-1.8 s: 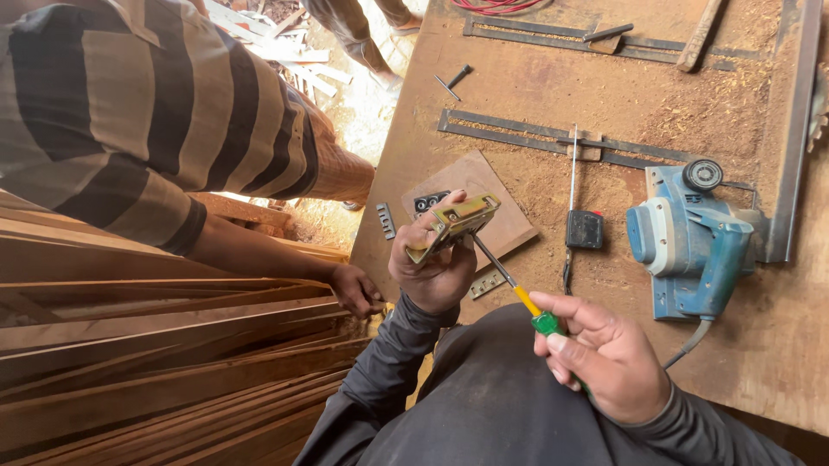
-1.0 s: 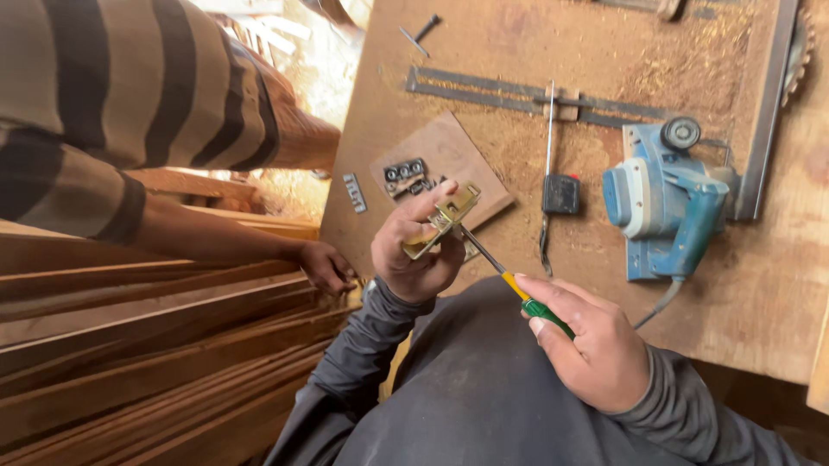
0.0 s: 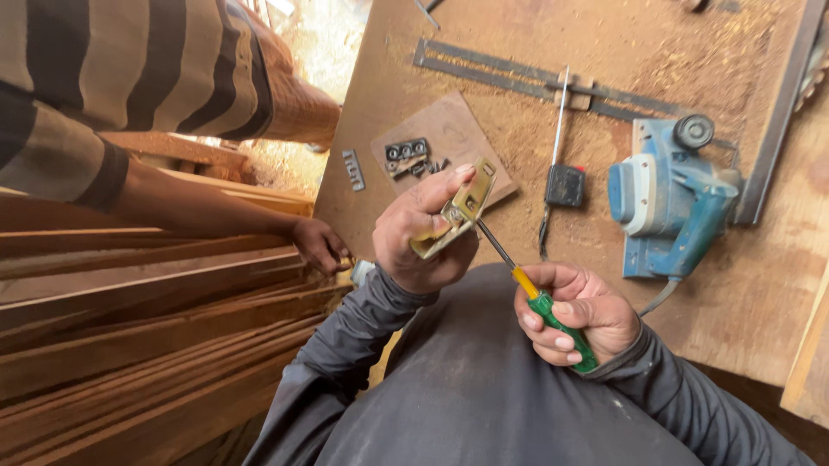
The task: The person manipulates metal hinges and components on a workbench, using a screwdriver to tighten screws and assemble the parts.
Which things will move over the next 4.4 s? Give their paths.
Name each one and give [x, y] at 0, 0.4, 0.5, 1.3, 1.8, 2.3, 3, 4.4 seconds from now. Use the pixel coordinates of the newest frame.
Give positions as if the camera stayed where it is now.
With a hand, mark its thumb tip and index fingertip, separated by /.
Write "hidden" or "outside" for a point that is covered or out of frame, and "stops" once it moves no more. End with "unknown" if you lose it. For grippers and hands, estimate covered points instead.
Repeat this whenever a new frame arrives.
green and yellow screwdriver: [536, 298] [560, 265] [579, 249] [591, 240] [594, 240] [595, 238] [598, 235] [491, 209]
brass rectangular bracket: [457, 211] [431, 178] [438, 186] [456, 203] [452, 197] stops
slotted steel blade plate: hidden [428, 178] [434, 188] [454, 206] [451, 200] [450, 199] [442, 196] [459, 189]
left hand: [471, 220]/[436, 221] [432, 189]/[422, 160] [436, 196]/[428, 171] [451, 218]/[441, 192] [454, 217]/[437, 191] [452, 214]/[436, 192] [447, 208]/[430, 186] [465, 219]/[455, 204]
right hand: [565, 309]/[525, 278] [584, 281]/[551, 242] [590, 271]/[569, 223] [586, 256]/[576, 216] [591, 253]/[581, 216] [591, 251]/[581, 214] [595, 251]/[583, 213] [473, 230]/[476, 190]

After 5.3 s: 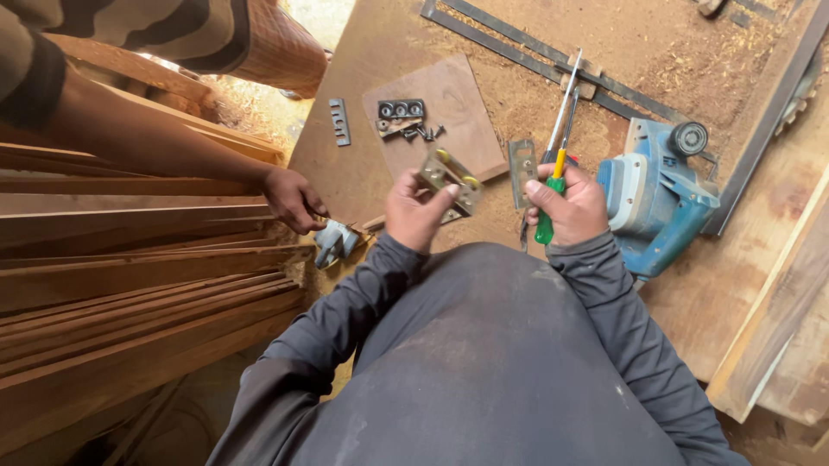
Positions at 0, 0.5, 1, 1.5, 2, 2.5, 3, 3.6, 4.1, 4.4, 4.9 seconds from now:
green and yellow screwdriver: [557, 179] [559, 183] [542, 187] [536, 185] [552, 189] [524, 247] [494, 225] [508, 236] [521, 245] stops
brass rectangular bracket: [451, 180] [377, 180] [391, 185] [406, 185] [405, 178] stops
slotted steel blade plate: [522, 172] [525, 170] [505, 184] [499, 184] [499, 177] stops
slotted steel blade plate: [339, 122] [339, 122] [339, 122] [339, 122] [339, 122] [344, 127] [359, 135] [434, 197] [528, 188] [557, 202] [581, 205]
left hand: [452, 188]/[442, 179] [378, 184]/[370, 175] [387, 184]/[375, 159] [401, 182]/[397, 168] [354, 158]/[349, 137] [345, 152]/[343, 105] [354, 153]/[362, 139] [400, 193]/[442, 202] [442, 228]/[443, 212] [438, 225]/[437, 220] [432, 211]/[437, 204]
right hand: [532, 185]/[536, 174] [537, 191]/[540, 179] [525, 200]/[526, 187] [519, 197]/[521, 185] [535, 196]/[537, 184] [522, 256]/[520, 237] [501, 230]/[500, 216] [466, 214]/[462, 203] [547, 211]/[548, 210] [581, 222]/[580, 217] [607, 213]/[609, 215]

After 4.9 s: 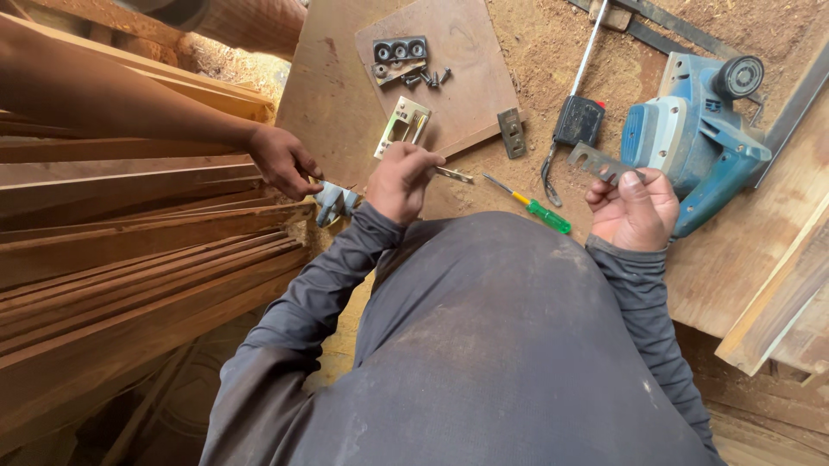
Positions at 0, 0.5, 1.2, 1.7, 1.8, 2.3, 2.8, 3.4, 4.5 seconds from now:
slotted steel blade plate: [602, 166] [610, 161] [614, 163] [598, 174] [590, 177] [585, 170] [567, 172] [498, 154] [500, 190]
thin brass plate with holes: [451, 173] [442, 183] [435, 164] [450, 150] [452, 151] [464, 150] [471, 150] [480, 148] [484, 167]
left hand: [430, 171]/[436, 163] [433, 160]/[461, 144] [431, 153]/[449, 138] [442, 143]/[453, 133] [444, 142]/[454, 132] [451, 142]/[458, 132] [458, 150]/[464, 130] [470, 155]/[481, 134] [474, 173]/[474, 170]
right hand: [630, 173]/[631, 174] [640, 164]/[639, 162] [622, 166]/[639, 153] [604, 176]/[622, 146] [598, 170]/[608, 144] [578, 174]/[573, 141] [572, 165]/[560, 153] [507, 158]/[502, 135] [533, 202]/[529, 193]

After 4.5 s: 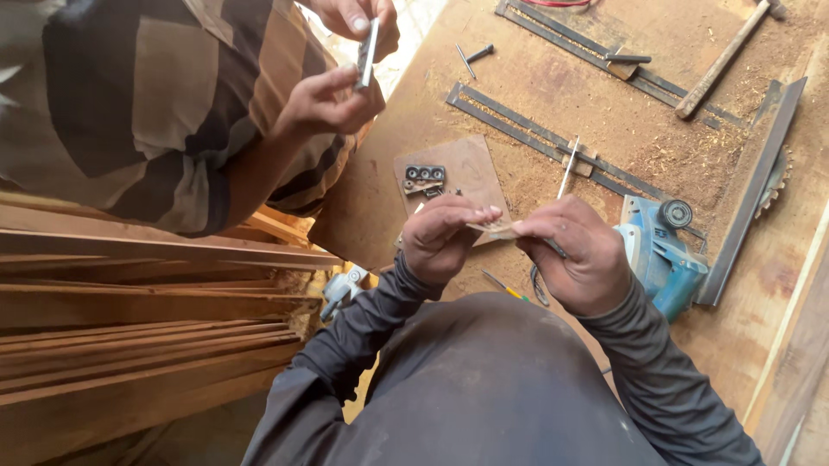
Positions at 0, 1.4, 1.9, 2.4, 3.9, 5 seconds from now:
slotted steel blade plate: [503, 228] [515, 219] [510, 225] [510, 206] [511, 204] [490, 200]
thin brass plate with holes: [490, 229] [510, 229] [505, 233] [500, 215] [506, 214] [490, 207]
left hand: [484, 227]/[485, 219] [496, 238]/[502, 216] [487, 226]/[491, 233] [482, 215]/[486, 216] [491, 219]/[495, 218] [465, 209]/[474, 211]
right hand: [524, 240]/[521, 226] [524, 234]/[530, 193] [523, 237]/[528, 187] [501, 227]/[509, 220] [502, 224]/[504, 218] [563, 211]/[538, 198]

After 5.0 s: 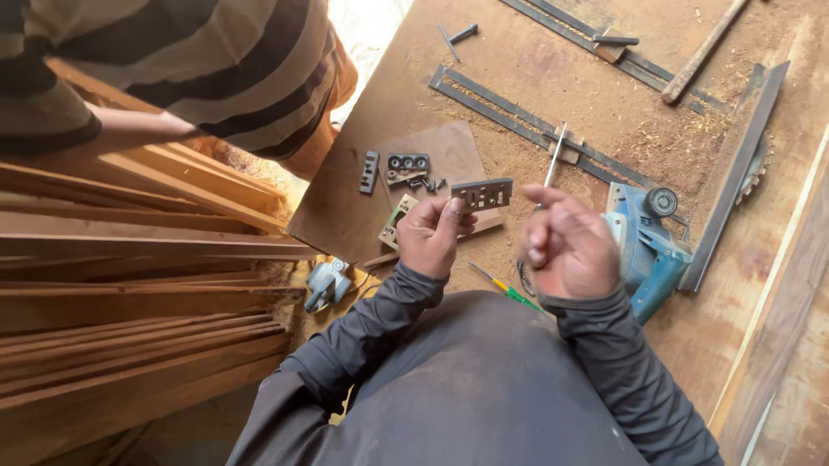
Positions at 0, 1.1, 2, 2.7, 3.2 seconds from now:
slotted steel blade plate: [482, 194] [493, 203] [493, 197] [503, 193] [514, 210]
thin brass plate with holes: [482, 202] [496, 211] [494, 206] [507, 201] [517, 215]
left hand: [457, 204]/[465, 206] [476, 213]/[483, 215] [480, 214]/[486, 213] [486, 211]/[495, 207] [501, 225]/[510, 223]
right hand: [557, 206]/[532, 193] [516, 212]/[534, 199] [507, 211]/[516, 204] [499, 216]/[505, 209] [510, 229]/[511, 222]

